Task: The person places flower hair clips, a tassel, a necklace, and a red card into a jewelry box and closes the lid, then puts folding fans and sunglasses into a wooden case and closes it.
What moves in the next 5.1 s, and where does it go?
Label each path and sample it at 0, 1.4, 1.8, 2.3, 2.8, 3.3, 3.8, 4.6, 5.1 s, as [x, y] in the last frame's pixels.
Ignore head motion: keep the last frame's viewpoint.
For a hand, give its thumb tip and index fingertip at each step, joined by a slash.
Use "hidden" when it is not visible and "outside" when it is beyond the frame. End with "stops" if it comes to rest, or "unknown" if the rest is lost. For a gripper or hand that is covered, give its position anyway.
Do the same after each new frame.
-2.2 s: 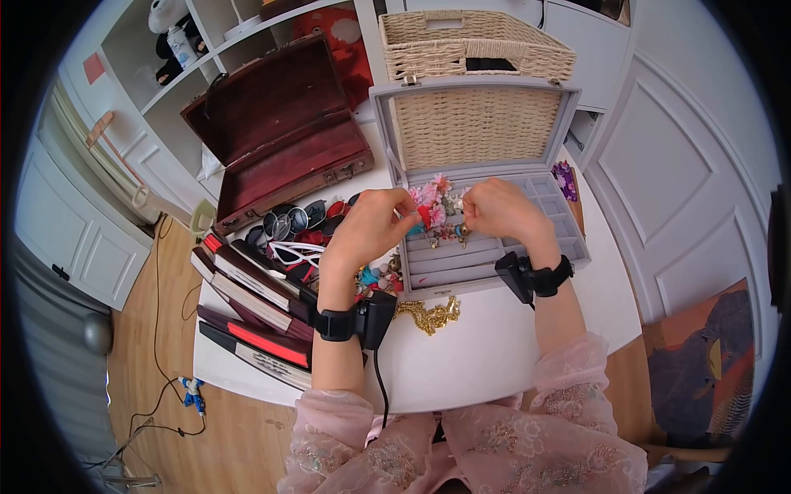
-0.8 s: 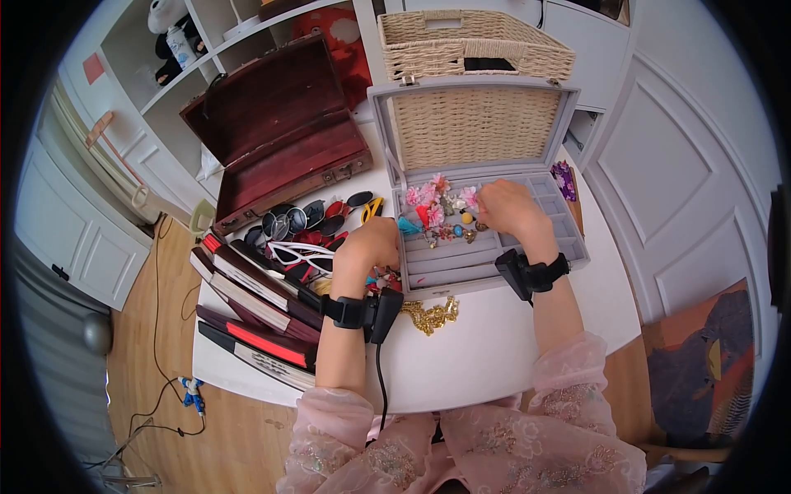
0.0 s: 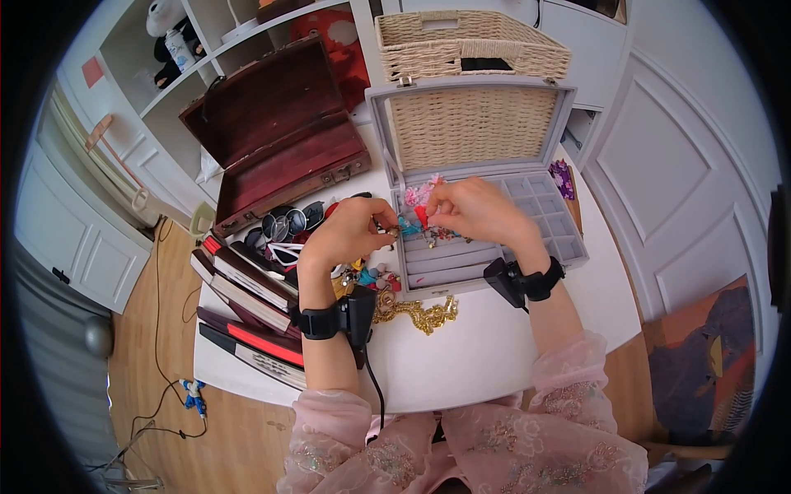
round bronze ornament: [388, 231] [424, 248] stops
left hand: [391, 240]/[391, 227] [390, 238]/[390, 223] [382, 238]/[381, 223] stops
right hand: [436, 220]/[439, 212] [438, 237]/[440, 234] [442, 237]/[445, 235] [442, 238]/[444, 239] [450, 244]/[451, 242] [452, 245]/[452, 243] [425, 228]/[429, 225] [434, 240]/[436, 240] [441, 238]/[442, 238]

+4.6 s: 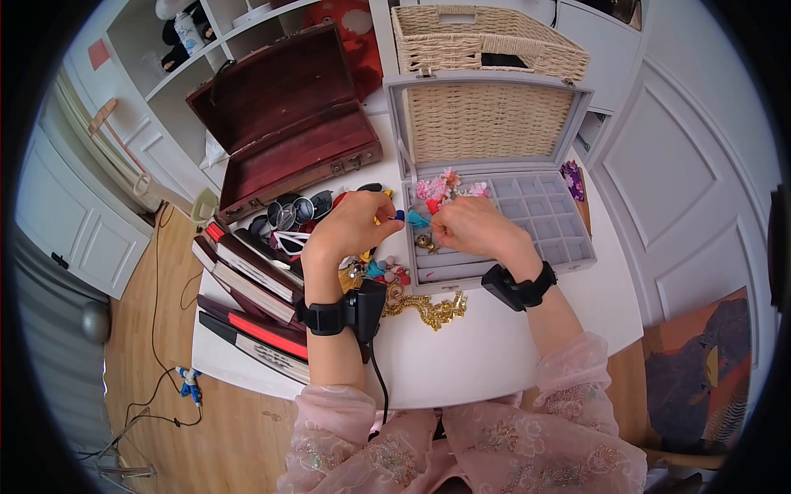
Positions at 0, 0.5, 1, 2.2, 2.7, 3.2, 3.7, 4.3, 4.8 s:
teal tassel with pink beads: [382, 269] [382, 269] [382, 269] [382, 269] [382, 269] [380, 267] [397, 259] [446, 248] [443, 240]
right hand: [446, 235]/[448, 234] [453, 232]/[454, 233] [448, 228]/[451, 229] [425, 247]/[424, 243] [409, 272]/[407, 263] [408, 270]/[404, 266] [412, 251]/[418, 248] [468, 229]/[471, 228] [470, 228]/[472, 226]

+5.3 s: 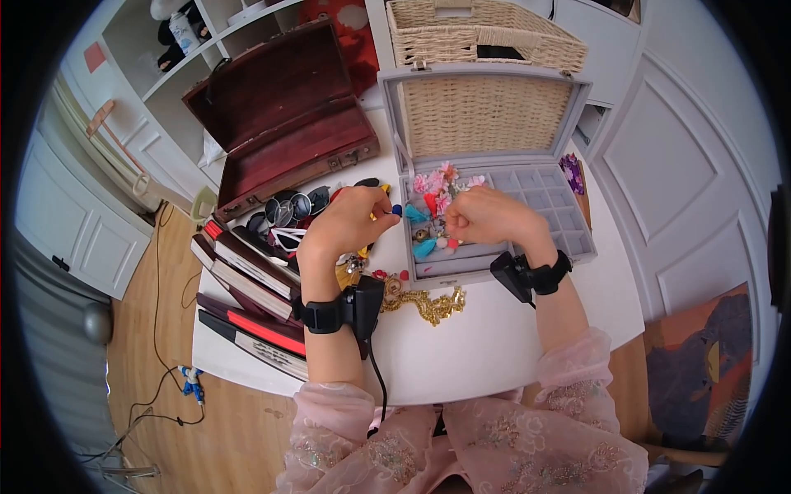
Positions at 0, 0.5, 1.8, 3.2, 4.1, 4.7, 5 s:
teal tassel with pink beads: [434, 245] [447, 238] stops
left hand: [394, 221]/[383, 213] [394, 220]/[382, 213] [378, 217]/[369, 208] [399, 221]/[390, 210] [410, 219]/[408, 208] [411, 211]/[406, 201] [416, 210]/[411, 201]
right hand: [460, 233]/[463, 230] [475, 225]/[477, 225] [400, 273]/[401, 272] [451, 197]/[452, 191] [451, 199]/[453, 196] stops

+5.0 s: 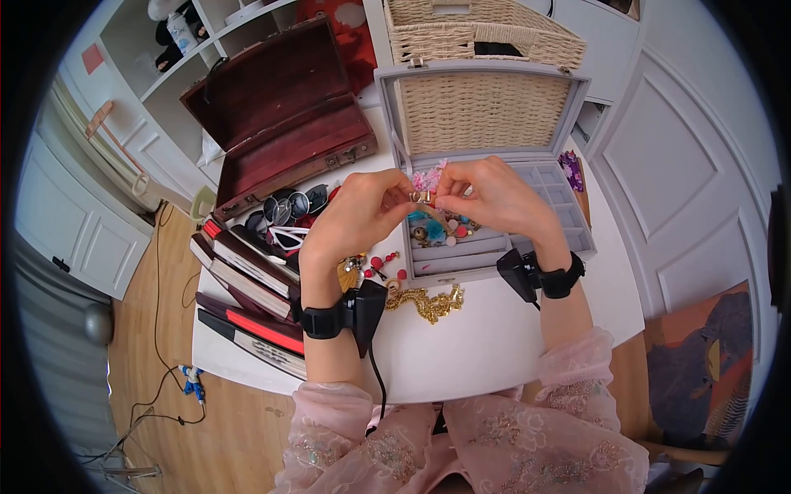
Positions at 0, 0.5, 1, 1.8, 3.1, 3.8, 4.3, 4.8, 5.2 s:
gold wristwatch: [423, 200] [428, 205] [431, 211] [488, 242] [485, 244] [486, 242] stops
left hand: [413, 207]/[407, 198] [418, 213]/[414, 204] [423, 219]/[421, 206] [411, 224]/[403, 206] [405, 221]/[398, 205] [399, 221]/[391, 205] [389, 218]/[380, 201] [384, 216]/[374, 202] [381, 218]/[373, 199]
right hand: [445, 201]/[449, 196] [448, 208]/[449, 204] [452, 212]/[456, 209] [489, 219]/[490, 213] [496, 223]/[492, 213] [493, 207]/[490, 204] [495, 212]/[491, 207] [494, 209]/[494, 206] [418, 250]/[417, 242]

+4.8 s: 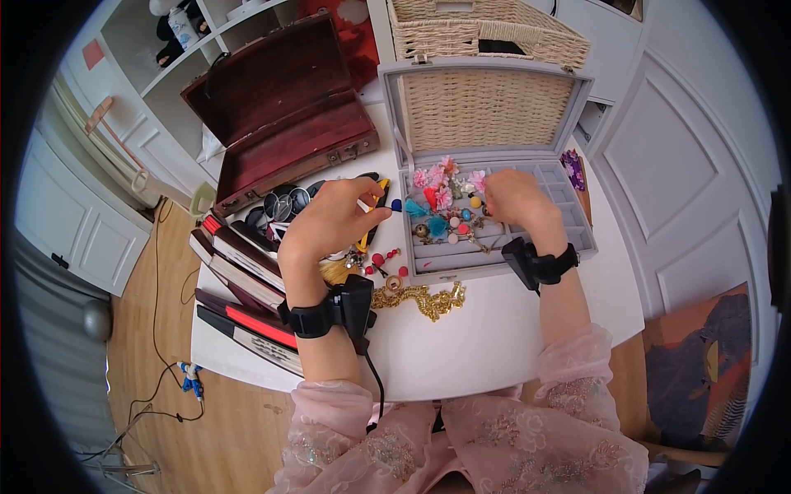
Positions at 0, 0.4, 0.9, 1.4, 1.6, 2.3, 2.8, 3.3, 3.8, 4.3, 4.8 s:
coral pom-pom hair clip: [403, 270] [403, 270] [403, 261] [403, 253] [430, 236] [423, 256] hidden hidden hidden [424, 255] [424, 255]
red pom-pom black hair clip: [378, 259] [378, 259] [378, 259] [378, 259] [378, 259] [378, 259] [376, 263] [373, 266] [376, 262] [403, 215] [477, 231]
left hand: [387, 213]/[376, 198] [383, 214]/[375, 195] [385, 212]/[374, 197] [385, 213]/[374, 196] [386, 213]/[375, 198] [386, 212]/[374, 196] [374, 209]/[363, 195] [376, 211]/[364, 197] [379, 212]/[370, 196] [370, 210]/[364, 193] [381, 212]/[371, 195]
right hand: [496, 207]/[496, 203] [420, 247]/[420, 239] [404, 273]/[403, 264] [412, 254]/[413, 249] [436, 236]/[433, 231] [428, 247]/[425, 242] [392, 270]/[374, 260] [391, 277]/[388, 269] [394, 274]/[390, 266] [413, 225]/[405, 208] [482, 237]/[477, 222]

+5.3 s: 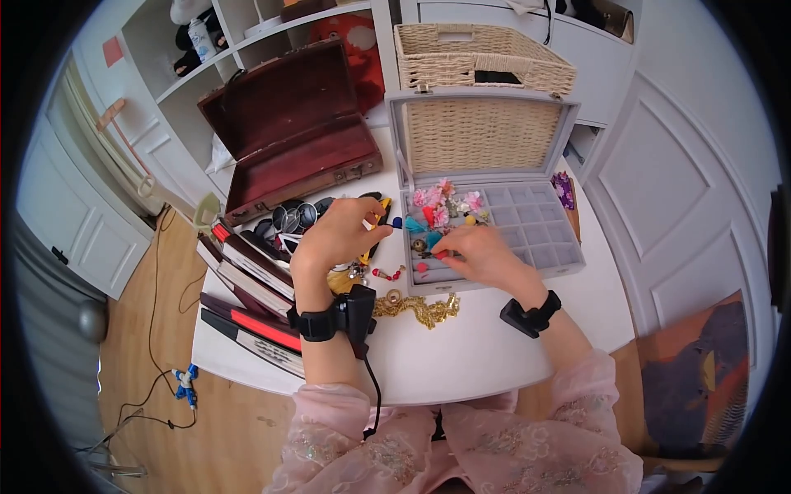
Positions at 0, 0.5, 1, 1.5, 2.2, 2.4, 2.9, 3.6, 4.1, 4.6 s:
red beaded hair clip: [388, 275] [388, 275] [388, 275] [388, 275] [391, 260] [428, 240] [455, 252] [465, 266] stops
left hand: [386, 229]/[378, 214] [383, 226]/[374, 212] [354, 219]/[346, 209] [346, 218]/[336, 210] [347, 216]/[339, 208] [347, 217]/[338, 206] [350, 218]/[339, 208] [346, 218]/[337, 209] [343, 217]/[334, 208] unknown
right hand: [448, 258]/[442, 249] [450, 266]/[447, 259] [448, 266]/[446, 263] [406, 267]/[406, 264] [406, 260]/[404, 251] [441, 240]/[439, 230] [469, 255]/[467, 248] [479, 257]/[478, 252] [393, 284]/[391, 279] [382, 286]/[380, 283]

